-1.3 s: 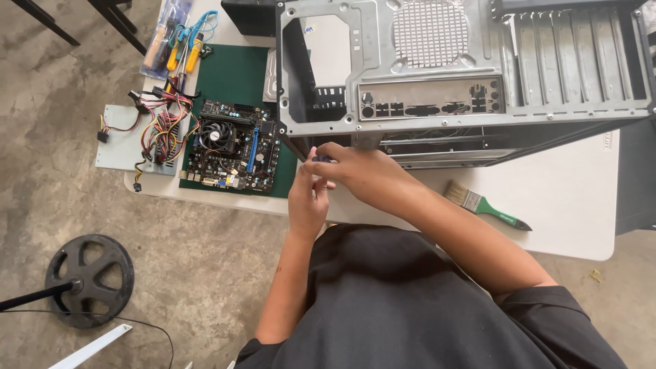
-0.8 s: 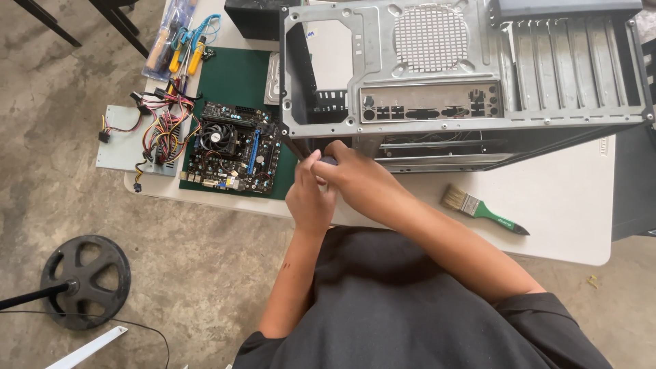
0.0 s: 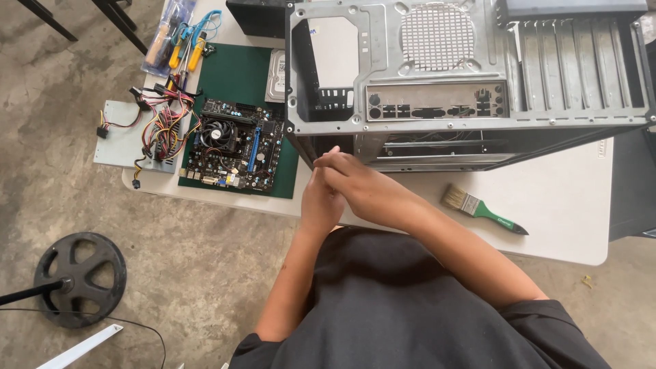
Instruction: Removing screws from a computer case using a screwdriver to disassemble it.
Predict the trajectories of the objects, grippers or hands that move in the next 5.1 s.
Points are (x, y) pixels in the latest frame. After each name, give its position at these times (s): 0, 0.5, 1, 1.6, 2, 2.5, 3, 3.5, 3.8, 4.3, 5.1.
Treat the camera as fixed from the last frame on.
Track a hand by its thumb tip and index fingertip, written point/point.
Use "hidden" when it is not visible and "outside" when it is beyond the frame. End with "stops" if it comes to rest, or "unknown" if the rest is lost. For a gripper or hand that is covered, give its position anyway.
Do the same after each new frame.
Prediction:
screwdriver with clear dark blue handle: (335, 171) (338, 177) (334, 181) (329, 177) (329, 177) (371, 164) (412, 167) (402, 178) (349, 180) (349, 194) (342, 183)
left hand: (336, 181)/(334, 147) (339, 179)/(332, 166) (340, 179)/(336, 163) (342, 173)/(334, 163) (343, 175)/(328, 161) (321, 189)/(320, 177) (334, 193)/(339, 196) (225, 114)/(223, 128) (205, 68)/(207, 78) (198, 62)/(202, 62) (251, 113)/(258, 110)
right hand: (339, 182)/(329, 181) (335, 187)/(340, 163) (333, 195)/(334, 168) (324, 193)/(326, 162) (324, 196)/(321, 159) (380, 167)/(386, 134) (444, 164)/(465, 129) (417, 191)/(424, 163) (354, 193)/(345, 174) (348, 198)/(343, 189) (347, 196)/(354, 169)

